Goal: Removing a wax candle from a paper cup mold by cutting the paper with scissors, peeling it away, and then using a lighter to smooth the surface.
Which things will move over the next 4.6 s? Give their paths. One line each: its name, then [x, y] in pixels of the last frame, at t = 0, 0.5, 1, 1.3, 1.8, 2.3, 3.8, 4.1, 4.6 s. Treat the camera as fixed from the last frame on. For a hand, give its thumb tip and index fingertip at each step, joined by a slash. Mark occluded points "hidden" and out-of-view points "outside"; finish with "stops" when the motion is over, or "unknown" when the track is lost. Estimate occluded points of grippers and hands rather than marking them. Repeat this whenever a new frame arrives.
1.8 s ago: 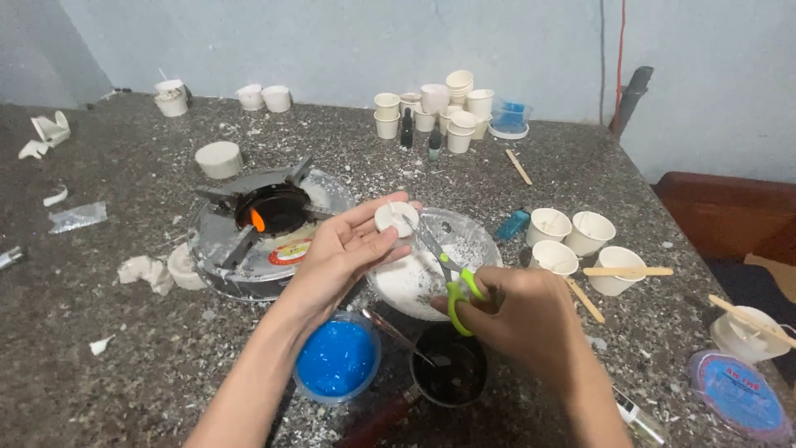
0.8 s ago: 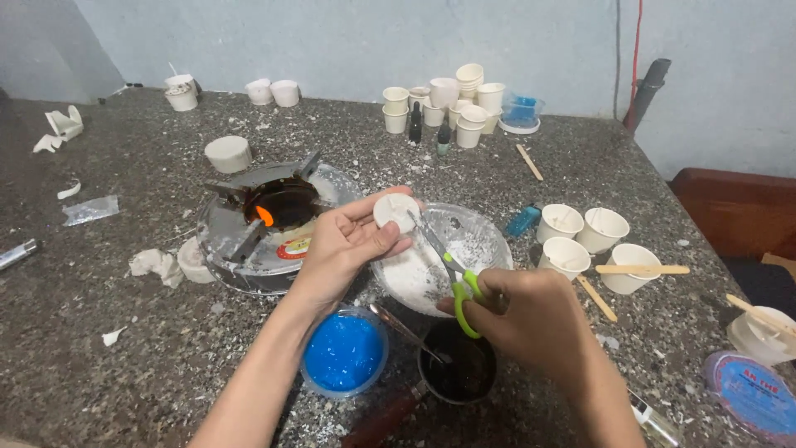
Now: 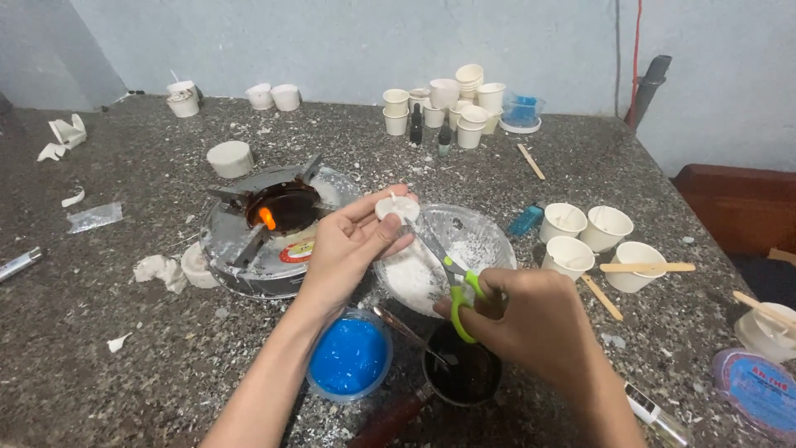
left hand: [402, 222]/[407, 188] [396, 219]/[402, 188] [399, 224]/[401, 188] [396, 220]/[403, 188] [394, 216]/[400, 184] [399, 226]/[393, 179] stops
right hand: [443, 307]/[495, 327] [450, 302]/[491, 324] [453, 301]/[500, 327] [451, 305]/[499, 326] [447, 303]/[508, 323] [442, 311]/[497, 321] [438, 306]/[497, 321] [439, 303]/[487, 334] [444, 287]/[481, 328]

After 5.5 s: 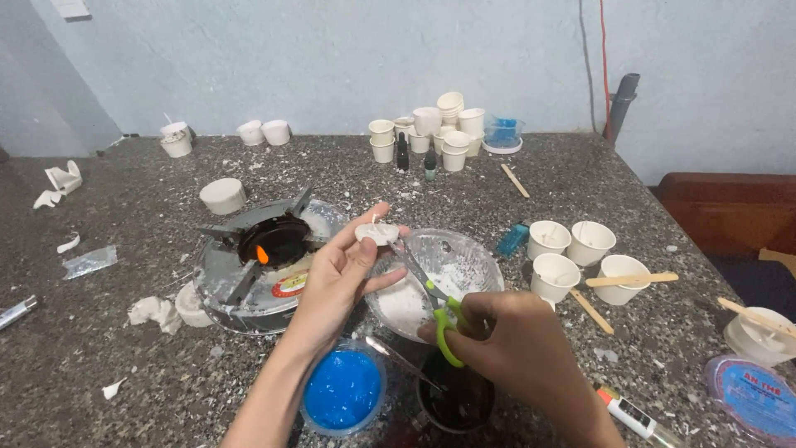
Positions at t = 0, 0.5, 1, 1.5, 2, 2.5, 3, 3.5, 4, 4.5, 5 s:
small round white wax candle: [377, 234] [381, 241] [382, 245] [383, 245] [376, 241] [383, 252] [377, 249] stops
left hand: [374, 242]/[385, 204] [392, 259]/[384, 209] [394, 266]/[383, 211] [394, 262]/[384, 211] [370, 241]/[387, 206] [371, 245]/[404, 233] [363, 241]/[398, 226] [357, 240]/[390, 223] stops
right hand: [424, 333]/[486, 345] [426, 331]/[475, 343] [432, 330]/[486, 344] [439, 331]/[498, 343] [444, 329]/[481, 342] [429, 345]/[485, 348] [443, 336]/[490, 348] [429, 344]/[488, 350] [424, 345]/[485, 353] [429, 350]/[484, 354] [437, 345]/[490, 351]

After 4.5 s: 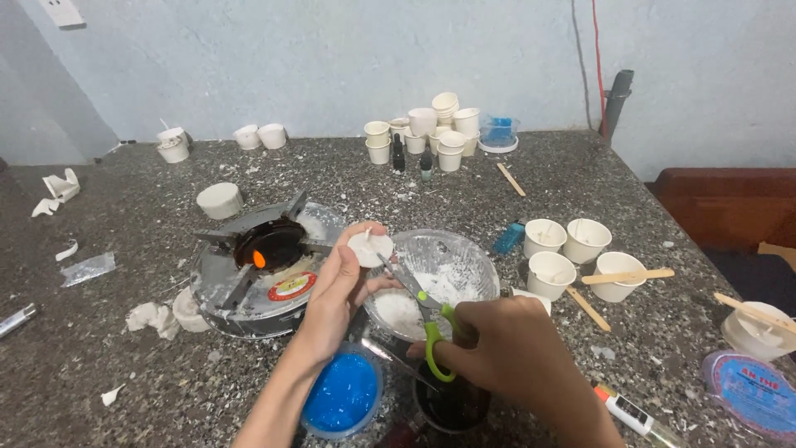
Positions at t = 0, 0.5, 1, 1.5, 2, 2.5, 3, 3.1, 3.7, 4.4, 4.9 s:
green-handled scissors: [427, 301] [427, 299] [435, 294] [438, 291] [437, 294] [436, 294] [439, 294] [439, 294] [440, 296] [442, 294] [460, 267]
small round white wax candle: [369, 249] [370, 248] [383, 250] [389, 250] [388, 254] [381, 250] [392, 259] [392, 260] [387, 259] [377, 255] [380, 252]
left hand: [348, 246]/[385, 232] [351, 244]/[384, 230] [380, 259]/[394, 227] [401, 268]/[398, 218] [401, 272]/[403, 224] [394, 266]/[396, 222] [405, 275]/[406, 230] [404, 275]/[404, 231] [401, 269]/[393, 226] [386, 261]/[386, 222] [384, 264]/[391, 223]
right hand: [425, 351]/[480, 354] [434, 346]/[486, 351] [436, 334]/[493, 348] [437, 332]/[496, 344] [440, 339]/[493, 349] [444, 338]/[497, 349] [447, 337]/[493, 346] [447, 336]/[493, 346] [450, 335]/[493, 347] [458, 326]/[497, 344] [449, 302]/[512, 328]

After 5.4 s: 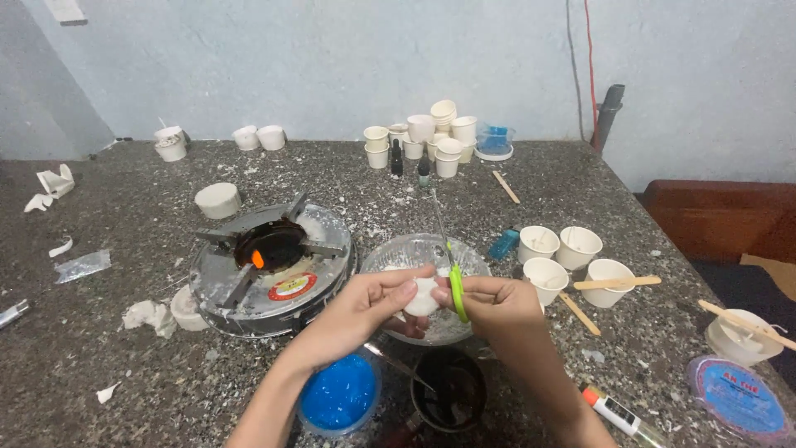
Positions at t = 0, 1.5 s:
small round white wax candle: [423, 296] [427, 277]
left hand: [418, 290]/[441, 270] [398, 260]/[419, 308]

